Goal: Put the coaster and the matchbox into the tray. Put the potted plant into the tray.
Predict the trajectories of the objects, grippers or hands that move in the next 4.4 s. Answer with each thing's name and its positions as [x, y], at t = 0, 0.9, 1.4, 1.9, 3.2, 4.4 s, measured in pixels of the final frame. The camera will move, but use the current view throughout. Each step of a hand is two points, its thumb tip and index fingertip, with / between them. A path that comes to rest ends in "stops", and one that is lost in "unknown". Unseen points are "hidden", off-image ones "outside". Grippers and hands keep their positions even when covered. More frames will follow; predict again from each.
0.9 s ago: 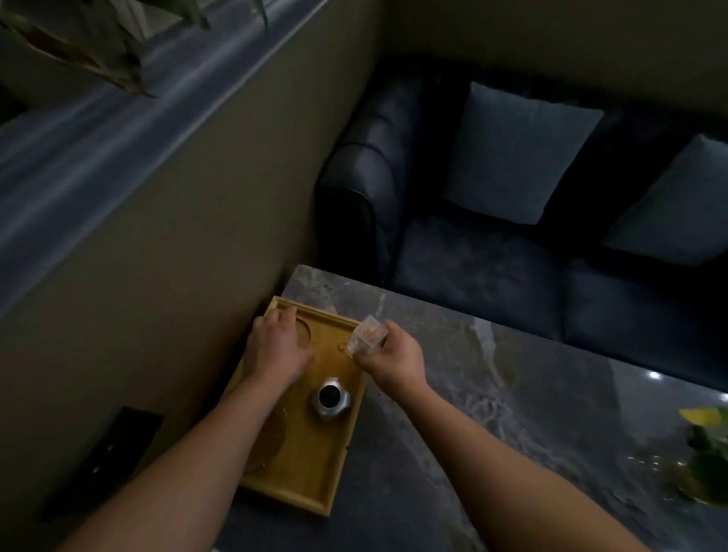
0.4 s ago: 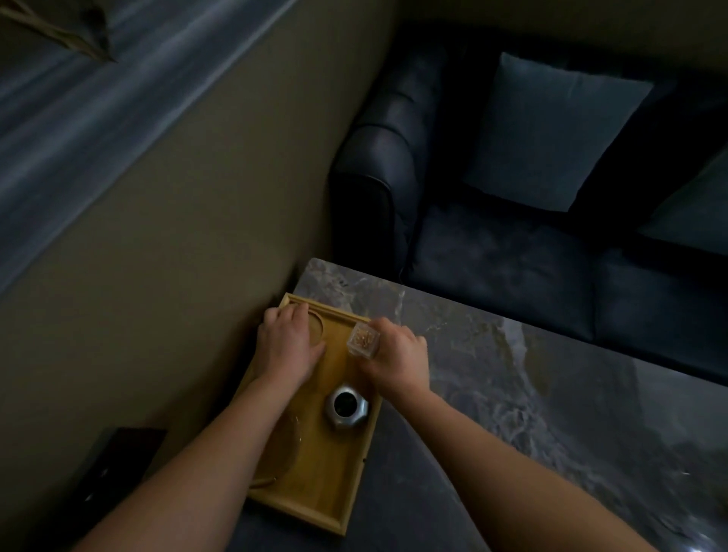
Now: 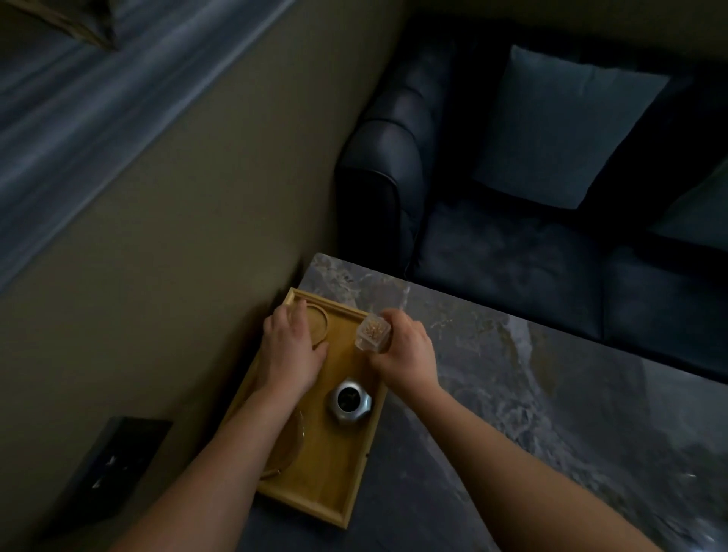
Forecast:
left hand: [326, 341]/[298, 296] [363, 505]/[352, 460] [369, 508]/[355, 477] [368, 504]/[354, 476] [499, 480]/[481, 438] [505, 488]/[483, 439]
right hand: [366, 347]/[378, 316] [343, 359]/[339, 343] [310, 346]/[305, 349] [311, 344]/[303, 340] outside [718, 501]/outside

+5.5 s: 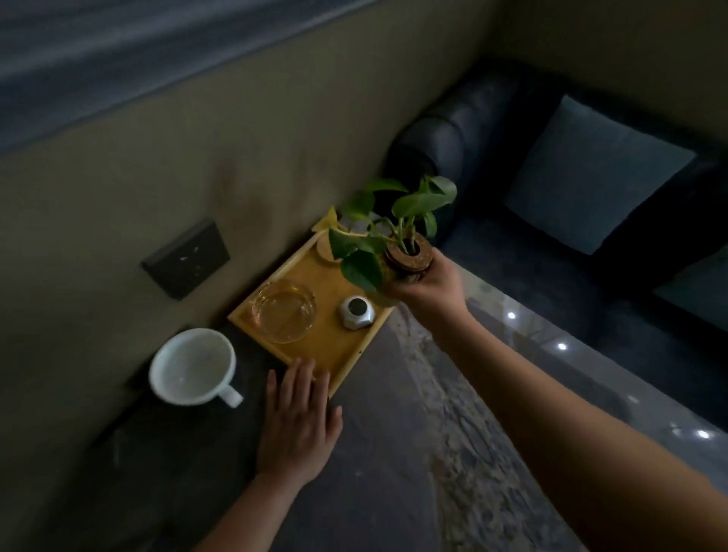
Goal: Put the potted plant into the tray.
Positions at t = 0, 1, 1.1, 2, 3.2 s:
small leafy potted plant: [406, 250] [345, 199] [346, 201] [339, 213] [342, 215]
right hand: [372, 287]/[394, 250] [322, 228]/[347, 207] [322, 227]/[345, 205] [321, 242]/[336, 215] [324, 242]/[343, 212]

